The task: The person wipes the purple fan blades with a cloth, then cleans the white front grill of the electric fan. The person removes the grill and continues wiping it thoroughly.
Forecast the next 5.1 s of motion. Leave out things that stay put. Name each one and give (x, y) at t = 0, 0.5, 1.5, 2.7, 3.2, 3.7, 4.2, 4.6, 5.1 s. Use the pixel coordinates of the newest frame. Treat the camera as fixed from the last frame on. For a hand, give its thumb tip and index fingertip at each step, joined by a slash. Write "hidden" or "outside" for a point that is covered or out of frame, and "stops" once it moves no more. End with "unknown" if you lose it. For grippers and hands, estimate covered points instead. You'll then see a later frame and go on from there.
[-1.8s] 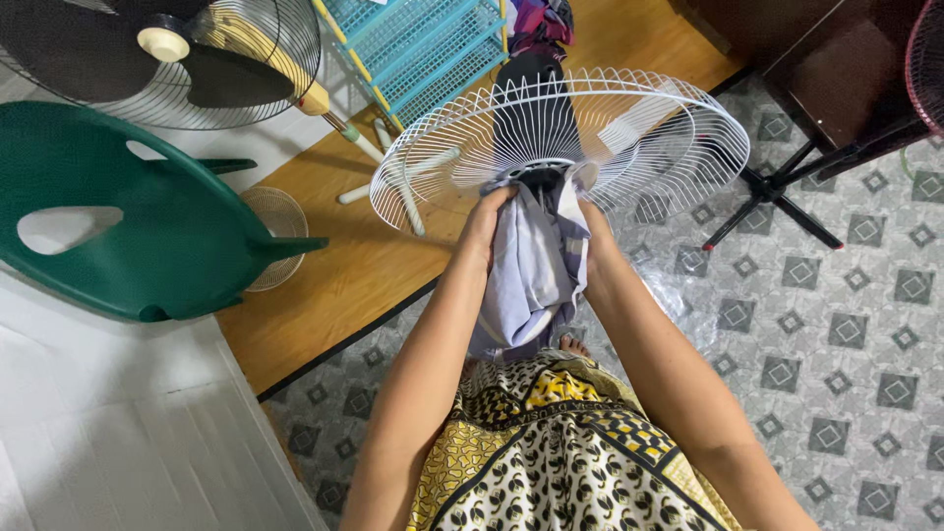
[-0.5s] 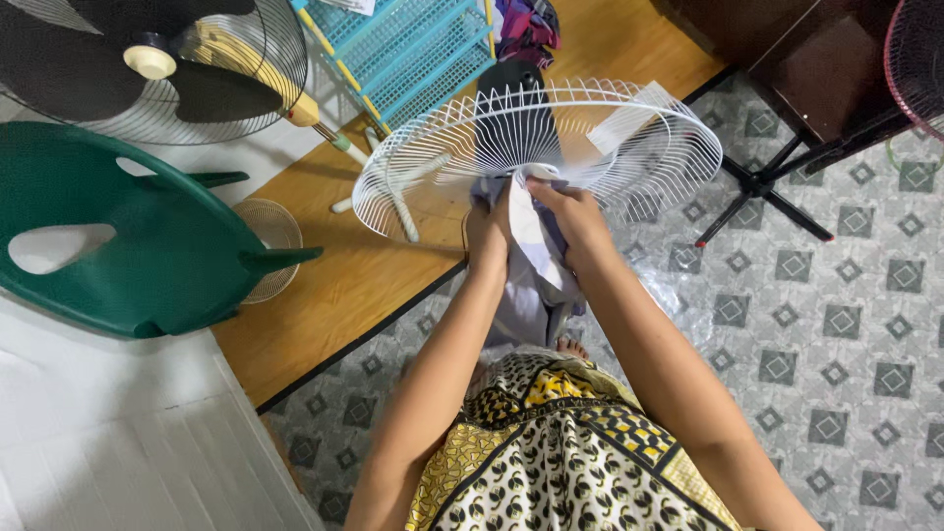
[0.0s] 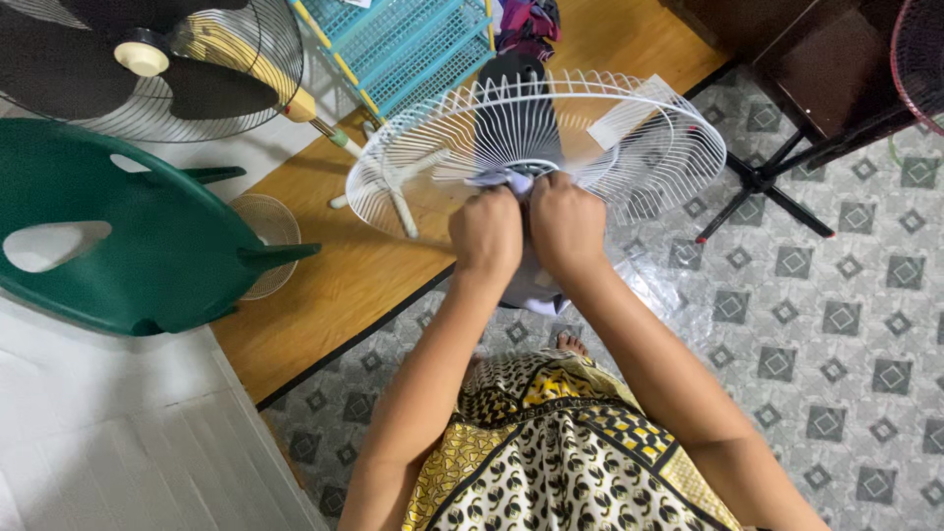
lavender patterned cloth: (527, 251) (534, 272) (529, 279) (535, 229) (536, 273) (557, 278) (549, 281) (506, 275) (427, 293)
black plastic lock nut: hidden (522, 185) hidden (539, 187) (543, 195) (600, 143) (600, 143) (600, 143) (632, 134)
left hand: (505, 200)/(503, 212) (511, 212)/(509, 212) (512, 260)/(516, 239) (509, 216)/(512, 207) (520, 223)/(534, 230) (561, 256)/(572, 257) (553, 261)/(546, 248) (503, 237)/(503, 225) (478, 237)/(471, 240)
right hand: (544, 199)/(550, 198) (532, 215)/(528, 202) (541, 232)/(534, 235) (556, 212)/(555, 199) (552, 221)/(545, 216) (560, 306)/(574, 264) (534, 302)/(553, 264) (592, 237)/(588, 210) (553, 172)/(586, 189)

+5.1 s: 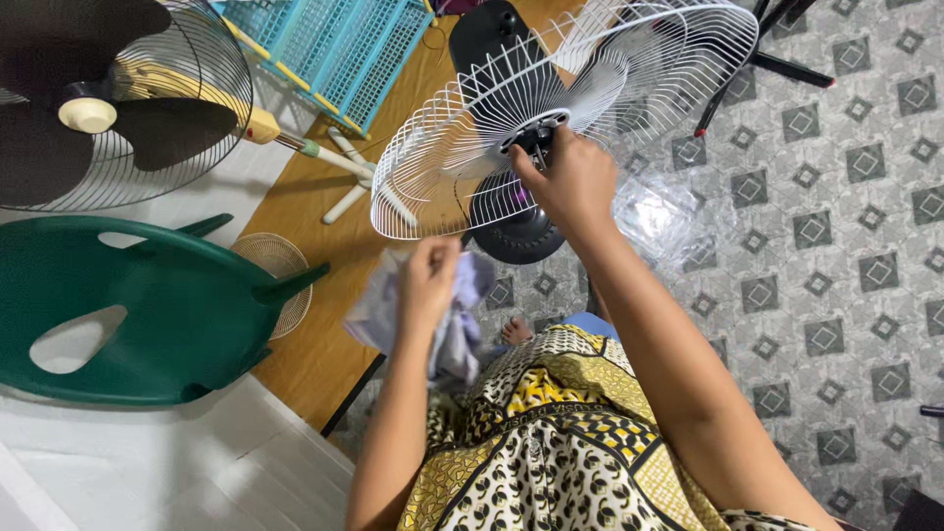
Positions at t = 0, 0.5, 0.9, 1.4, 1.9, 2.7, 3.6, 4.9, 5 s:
lavender patterned cloth: (428, 313) (531, 253) (481, 213) (478, 216) (483, 225) (481, 227) (489, 235) (508, 224) (510, 224)
white wire fan grill: (549, 125) (549, 125) (569, 117) (580, 115) (574, 114) (559, 122) (576, 127) (592, 107) (589, 111)
black plastic lock nut: (537, 142) (556, 136) (548, 142) (566, 137) (562, 136) (541, 143) (555, 151) (561, 134) (557, 139)
left hand: (460, 242)/(456, 245) (500, 156)/(501, 193) (511, 187)/(477, 139) (431, 152)/(431, 99) (441, 159)/(441, 113) (433, 158)/(430, 114) (444, 160)/(445, 114) (462, 161)/(463, 106) (463, 160)/(465, 107)
right hand: (513, 153)/(554, 158) (525, 159)/(554, 168) (539, 144)/(522, 165) (543, 136)/(532, 159) (544, 139)/(542, 162) (542, 133)/(532, 156) (539, 152)/(539, 167) (559, 129)/(548, 154) (558, 130)/(547, 160)

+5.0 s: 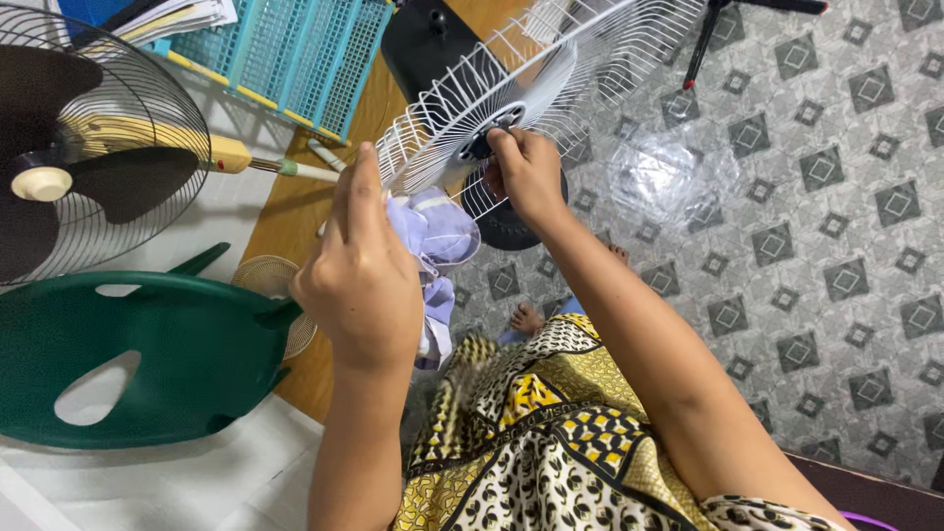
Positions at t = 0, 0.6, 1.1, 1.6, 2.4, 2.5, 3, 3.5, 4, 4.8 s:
lavender patterned cloth: (435, 254) (421, 277) (353, 358) (535, 263) (522, 289) (526, 273) (532, 264) (529, 275) (519, 273) (507, 279)
white wire fan grill: (504, 118) (503, 153) (383, 218) (383, 218) (339, 258) (348, 251) (360, 245) (349, 250) (334, 270) (328, 273)
black plastic lock nut: (488, 145) (498, 177) (385, 242) (390, 224) (395, 235) (394, 236) (394, 238) (387, 239) (381, 244) (394, 246)
left hand: (375, 195)/(361, 143) (374, 208)/(353, 154) (385, 351)/(369, 350) (408, 223)/(405, 238) (414, 220)/(412, 243) (412, 221)/(410, 242) (410, 225)/(413, 243) (405, 229)/(395, 244) (382, 239)/(397, 245) (373, 249)/(407, 248)
right hand: (496, 130)/(492, 160) (512, 176)/(517, 191) (490, 385)/(437, 296) (553, 263)/(525, 227) (514, 181)/(502, 126) (525, 159)/(508, 129) (556, 155)/(526, 132) (538, 178)/(509, 146) (516, 194)/(473, 159) (507, 193)/(463, 159)

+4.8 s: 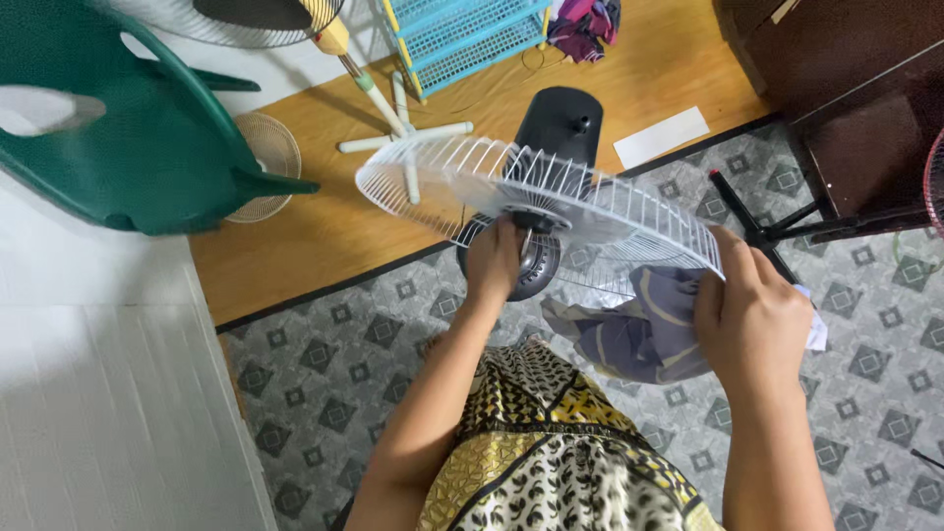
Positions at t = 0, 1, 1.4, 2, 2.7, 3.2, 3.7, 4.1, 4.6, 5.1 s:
lavender patterned cloth: (649, 327) (656, 323) (650, 321) (653, 323) (659, 334) (664, 335) (666, 333) (666, 335) (666, 337) (670, 350)
white wire fan grill: (538, 207) (549, 205) (551, 196) (553, 197) (555, 210) (562, 206) (567, 201) stops
black plastic lock nut: (529, 221) (539, 217) (545, 211) (545, 211) (542, 220) (545, 216) stops
left hand: (512, 209)/(523, 230) (564, 229)/(520, 220) (525, 203)/(562, 224) (568, 221)/(522, 217) (508, 207)/(533, 219) (568, 224)/(525, 218) (528, 204)/(559, 224) (508, 211)/(531, 214) (582, 230)/(528, 212) (547, 207)/(557, 223)
right hand: (713, 271)/(714, 224) (732, 264)/(734, 224) (731, 260)/(735, 222) (732, 257)/(736, 224) (727, 262)/(733, 229) (727, 261)/(731, 223) (732, 257)/(742, 218) (739, 258)/(747, 227) (736, 259)/(744, 228) (731, 260)/(738, 224)

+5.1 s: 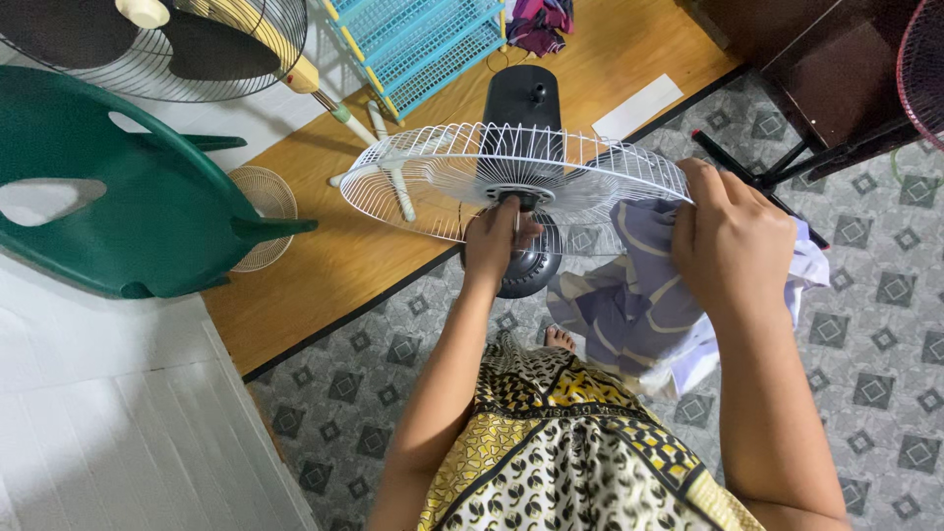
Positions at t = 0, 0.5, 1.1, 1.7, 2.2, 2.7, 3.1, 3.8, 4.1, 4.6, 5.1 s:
lavender patterned cloth: (649, 302) (649, 297) (642, 297) (634, 287) (620, 267) (627, 261) (632, 257) (634, 258) (638, 256) stops
white wire fan grill: (519, 186) (518, 185) (516, 187) (514, 180) (509, 166) (508, 157) (520, 156) (525, 157) (525, 164) (528, 155) (531, 153)
black plastic lock nut: (518, 201) (514, 200) (516, 199) (514, 198) (517, 185) (511, 175) (526, 171) (526, 171) (530, 180) (526, 169) (532, 169)
left hand: (512, 195)/(527, 208) (542, 206)/(493, 209) (544, 206)/(508, 221) (540, 203)/(510, 224) (499, 182)/(536, 195) (516, 177)/(521, 189) (510, 171)/(539, 185) (530, 166)/(536, 180) (517, 173)/(546, 190) (535, 175)/(521, 198) (519, 163)/(538, 175)
right hand: (687, 203)/(684, 167) (686, 198)/(685, 166) (682, 198)/(680, 167) (677, 189)/(673, 152) (675, 173)/(670, 144) (677, 157)/(677, 134) (692, 151)/(692, 131) (692, 159)/(689, 134) (703, 167)/(693, 139) (722, 172)/(710, 143) (719, 177)/(705, 142)

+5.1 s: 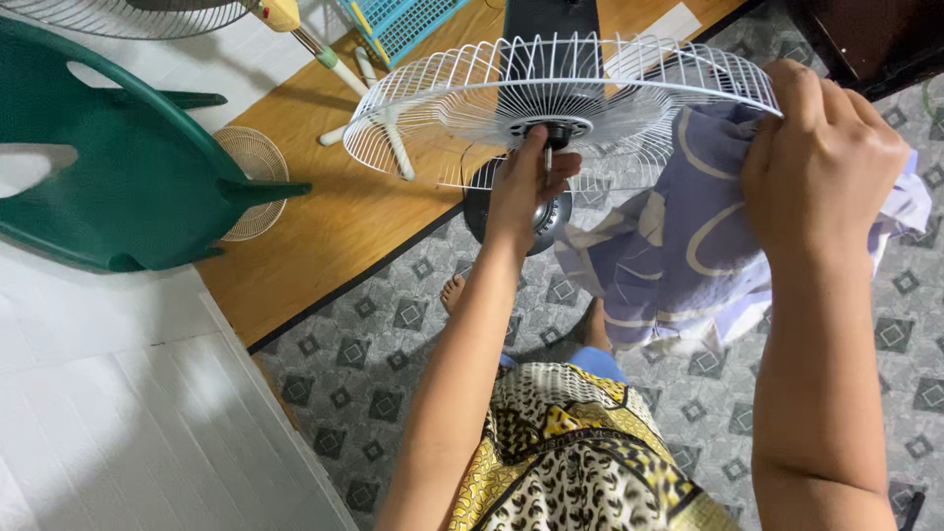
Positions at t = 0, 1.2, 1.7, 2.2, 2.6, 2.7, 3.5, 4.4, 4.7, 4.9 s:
lavender patterned cloth: (686, 236) (680, 228) (681, 232) (679, 232) (673, 241) (673, 246) (608, 274) (661, 356) (585, 282) (506, 298)
white wire fan grill: (555, 119) (543, 105) (545, 106) (548, 110) (538, 127) (536, 136) (473, 255) (410, 186) (419, 200) (422, 197)
black plastic lock nut: (552, 137) (538, 192) (537, 215) (472, 219) (430, 248) (412, 257) (379, 298) (368, 300) (390, 306) (392, 306)
left hand: (537, 131)/(558, 144) (537, 215)/(532, 173) (546, 239)/(521, 189) (458, 239)/(465, 192) (403, 237)/(414, 230) (389, 245)/(398, 236) (271, 331)/(357, 273) (370, 313)/(348, 250) (398, 317)/(377, 258) (405, 322)/(385, 255)
right hand: (791, 144)/(778, 101) (776, 124)/(768, 80) (790, 116)/(785, 90) (786, 121)/(776, 96) (782, 122)/(776, 104) (781, 123)/(775, 109) (655, 236)/(658, 213) (626, 313)/(636, 313) (614, 236)/(610, 230) (489, 252)/(486, 238)

